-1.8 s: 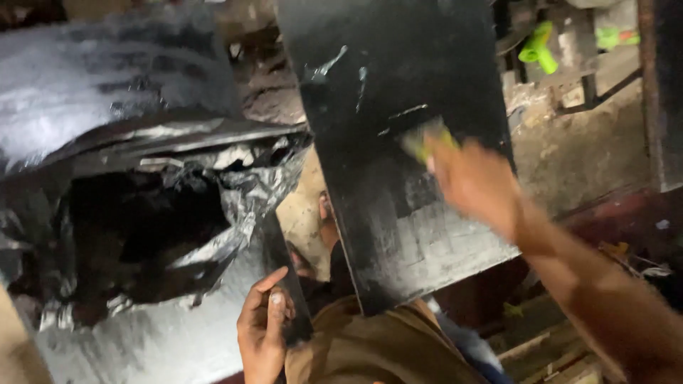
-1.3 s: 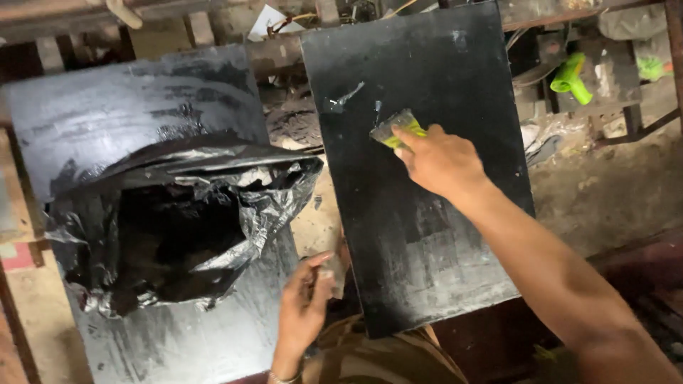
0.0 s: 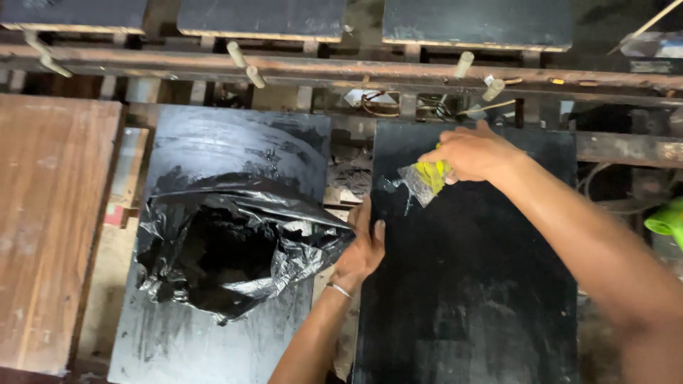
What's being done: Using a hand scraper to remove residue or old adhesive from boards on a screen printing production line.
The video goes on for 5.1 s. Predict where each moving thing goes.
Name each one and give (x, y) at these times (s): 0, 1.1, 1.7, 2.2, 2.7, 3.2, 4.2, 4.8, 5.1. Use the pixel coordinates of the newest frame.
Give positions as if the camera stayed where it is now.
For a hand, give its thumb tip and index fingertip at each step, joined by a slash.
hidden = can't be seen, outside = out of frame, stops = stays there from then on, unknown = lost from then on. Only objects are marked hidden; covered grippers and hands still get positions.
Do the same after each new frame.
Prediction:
yellow-handled hand scraper: (426, 178) (410, 203) (423, 189) (276, 225) (247, 257) (323, 326) (481, 381) (481, 318) (464, 307)
left hand: (383, 221)/(370, 197) (380, 211)/(381, 197) (380, 242)/(369, 202) (242, 261)/(240, 238) (227, 237)/(229, 228) (223, 240)/(238, 228) outside outside outside
right hand: (452, 177)/(423, 156) (419, 219)/(403, 193) (437, 221)/(425, 162) (298, 250)/(273, 222) (258, 287)/(258, 236) (322, 359)/(347, 305) outside/(481, 381) (483, 349)/(481, 317) (473, 344)/(466, 308)

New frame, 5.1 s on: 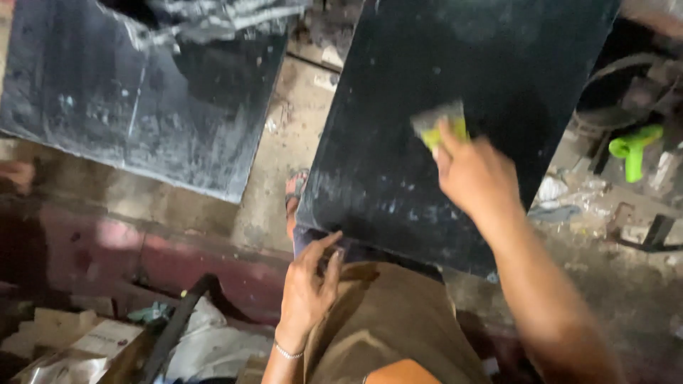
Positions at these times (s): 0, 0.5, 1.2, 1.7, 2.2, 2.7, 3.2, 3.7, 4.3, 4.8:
yellow-handled hand scraper: (442, 127) (380, 203) (305, 149) (198, 119) (143, 65) (56, 61) outside outside outside outside
left hand: (339, 256)/(341, 236) (314, 252)/(318, 236) (272, 247)/(275, 231) (142, 246)/(154, 230) (70, 201)/(84, 186) outside outside outside outside outside
right hand: (440, 162)/(441, 132) (385, 231)/(381, 202) (314, 178)/(305, 143) (194, 141)/(198, 106) (139, 96)/(156, 67) (61, 88)/(55, 52) outside outside outside outside

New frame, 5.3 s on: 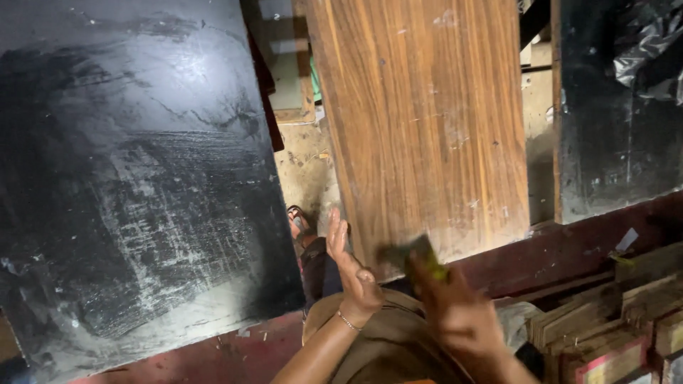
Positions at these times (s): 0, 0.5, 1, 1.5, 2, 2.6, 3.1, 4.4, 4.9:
yellow-handled hand scraper: (416, 258) (408, 179) (431, 114) (465, 234) (475, 185) (458, 92) (501, 107) (460, 56) (460, 121)
left hand: (361, 274)/(342, 222) (346, 288)/(329, 224) (360, 282)/(335, 227) (366, 273)/(339, 224) (373, 265)/(336, 222) (372, 223)/(322, 199) (371, 190)/(322, 170) (374, 183)/(319, 168) (366, 185)/(311, 172)
right hand: (419, 286)/(409, 255) (405, 211)/(399, 177) (432, 136)/(425, 113) (468, 254)/(474, 237) (476, 211)/(468, 195) (460, 117)/(454, 95) (501, 122)/(487, 98) (484, 79)/(461, 45) (481, 139)/(455, 117)

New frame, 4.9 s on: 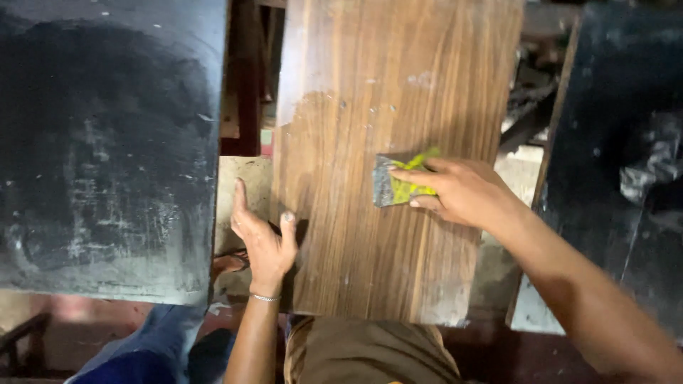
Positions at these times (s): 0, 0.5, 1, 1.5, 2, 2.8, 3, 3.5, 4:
yellow-handled hand scraper: (402, 181) (449, 318) (423, 318) (345, 313) (294, 261) (335, 283) (332, 177) (371, 216) (424, 144)
left hand: (288, 213)/(237, 185) (271, 209)/(233, 181) (260, 204)/(236, 181) (217, 214)/(228, 177) (147, 221)/(193, 173) (155, 206)/(198, 166) (166, 205)/(207, 167) (185, 206)/(221, 173) (237, 187)/(241, 164)
right hand: (417, 206)/(400, 176) (460, 340)/(446, 318) (423, 346)/(422, 323) (340, 343)/(339, 309) (281, 286)/(302, 253) (326, 306)/(336, 282) (315, 208)/(328, 196) (364, 235)/(371, 210) (436, 173)/(423, 140)

